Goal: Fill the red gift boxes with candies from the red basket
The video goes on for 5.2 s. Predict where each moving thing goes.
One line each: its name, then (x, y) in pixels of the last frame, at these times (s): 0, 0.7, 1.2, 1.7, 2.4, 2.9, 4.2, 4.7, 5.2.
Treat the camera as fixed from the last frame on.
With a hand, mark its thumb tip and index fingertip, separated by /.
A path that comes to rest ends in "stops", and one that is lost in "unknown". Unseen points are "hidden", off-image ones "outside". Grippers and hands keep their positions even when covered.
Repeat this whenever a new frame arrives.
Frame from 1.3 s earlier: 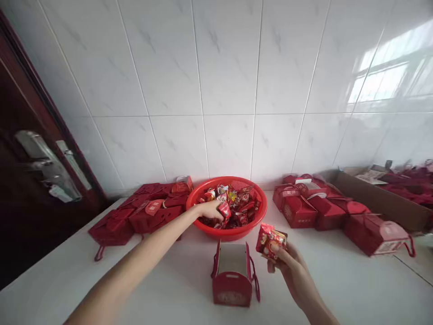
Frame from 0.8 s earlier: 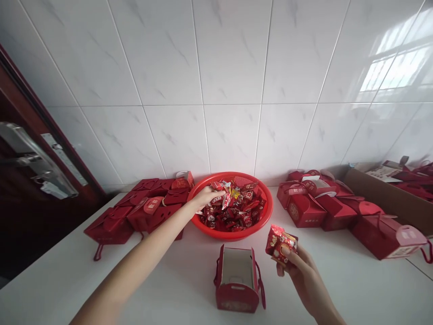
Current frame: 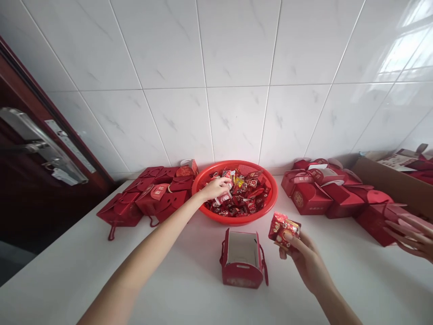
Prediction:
left hand: (229, 190)/(233, 182) (256, 209)/(267, 196) (238, 184)/(239, 184) (217, 183)/(218, 181) (246, 199)/(253, 196) (247, 201)/(250, 199) (248, 203)/(252, 201) (248, 196)/(257, 189) (251, 190)/(255, 189)

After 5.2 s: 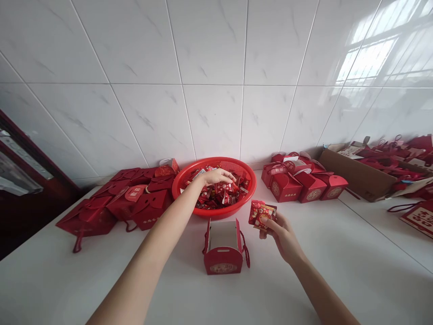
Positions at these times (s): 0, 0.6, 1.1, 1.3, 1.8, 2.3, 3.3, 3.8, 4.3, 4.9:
bunch of red candy packets: (262, 215) (263, 215) (259, 216) (261, 215) (240, 214) (222, 218) (217, 238) (218, 245) (218, 247) hidden
orange-red candy packet: (234, 183) (236, 181) (225, 199) (226, 211) hidden hidden hidden hidden hidden hidden
left hand: (232, 184)/(236, 183) (234, 183)/(234, 181) (216, 201)/(220, 202) (212, 210)/(219, 213) (215, 230)/(218, 235) (201, 239)/(196, 233) (213, 256)/(211, 236) (212, 260)/(211, 236) unknown
right hand: (261, 216)/(262, 219) (262, 216)/(262, 218) (256, 221)/(257, 221) (258, 219)/(260, 219) (237, 225)/(239, 218) (226, 228)/(231, 225) (215, 222)/(229, 225) (222, 241)/(221, 241) (229, 224)/(224, 222) (235, 245)/(233, 239)

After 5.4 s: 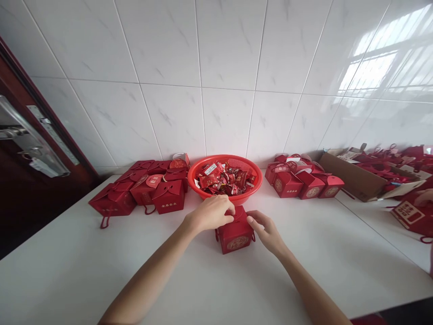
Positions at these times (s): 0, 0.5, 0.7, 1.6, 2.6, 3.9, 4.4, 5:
red gift box with cord handles: (235, 232) (233, 231) (233, 230) (240, 227) (242, 235) (353, 202) (349, 201) (344, 201)
left hand: (233, 218)/(235, 218) (231, 220)/(233, 217) (230, 220)/(233, 216) (227, 213)/(238, 203) (250, 200)/(255, 177) (226, 197)/(233, 179) (216, 214)/(222, 208) (166, 192)/(160, 186)
right hand: (247, 216)/(243, 218) (248, 226)/(254, 225) (252, 226)/(255, 221) (271, 211)/(271, 193) (235, 203)/(249, 202) (363, 180)/(357, 181) unknown

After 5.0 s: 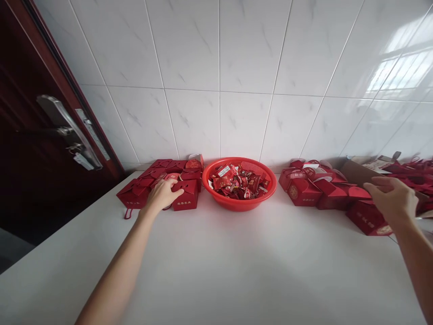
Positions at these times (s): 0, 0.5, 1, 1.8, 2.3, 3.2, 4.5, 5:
red gift box with white lining: (185, 195) (189, 197) (234, 240) (239, 234) (235, 236) (242, 234) (245, 238) (249, 232)
left hand: (182, 190)/(177, 184) (171, 183)/(178, 176) (223, 203)/(232, 209) (239, 217)/(238, 205) (230, 226)/(240, 205) (228, 250)/(234, 217) (227, 265)/(232, 216) (235, 256)/(235, 210)
right hand: (363, 185)/(371, 185) (273, 208)/(271, 210) (257, 222)/(252, 214) (256, 250)/(247, 259) (249, 247)/(248, 257) (251, 250)/(248, 217) (254, 251)/(252, 217) (259, 238)/(257, 217)

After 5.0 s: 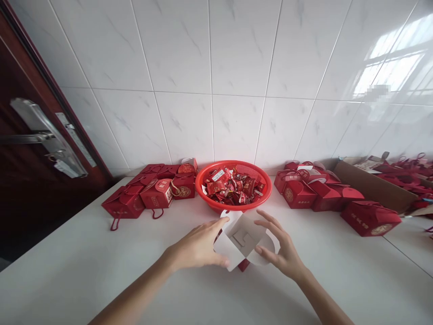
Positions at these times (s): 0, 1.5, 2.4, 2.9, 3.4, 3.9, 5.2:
yellow wrapped candy: hidden (231, 188) (235, 177) (238, 184) (242, 184) stops
left hand: (229, 268)/(229, 217) (231, 187)/(232, 189) (230, 173)/(231, 175) (233, 185)/(233, 188) (244, 198)/(239, 197) (242, 188)/(243, 189) (229, 209)/(240, 199)
right hand: (254, 247)/(252, 224) (273, 222)/(267, 213) (275, 219)/(270, 211) (273, 220)/(268, 213) (273, 219)/(267, 212) (276, 204)/(273, 201) (259, 169)/(260, 174)

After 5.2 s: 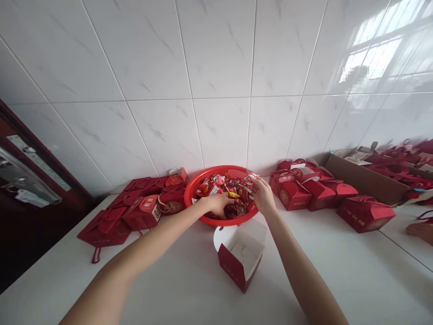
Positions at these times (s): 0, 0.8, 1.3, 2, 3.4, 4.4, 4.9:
red and white wrapped candy: (252, 178) (247, 182) (245, 183) (244, 185) (245, 184) (237, 187) (235, 191)
left hand: (224, 220)/(235, 207) (222, 190)/(223, 190) (220, 187)/(218, 188) (225, 205)/(231, 205) (226, 205)/(228, 204) (227, 198)/(225, 190) (230, 194)/(229, 191)
right hand: (251, 177)/(253, 181) (245, 181)/(249, 184) (243, 183)/(246, 182) (243, 184)/(245, 183) (242, 183)/(245, 182) (238, 185)/(239, 184) (231, 195)/(234, 196)

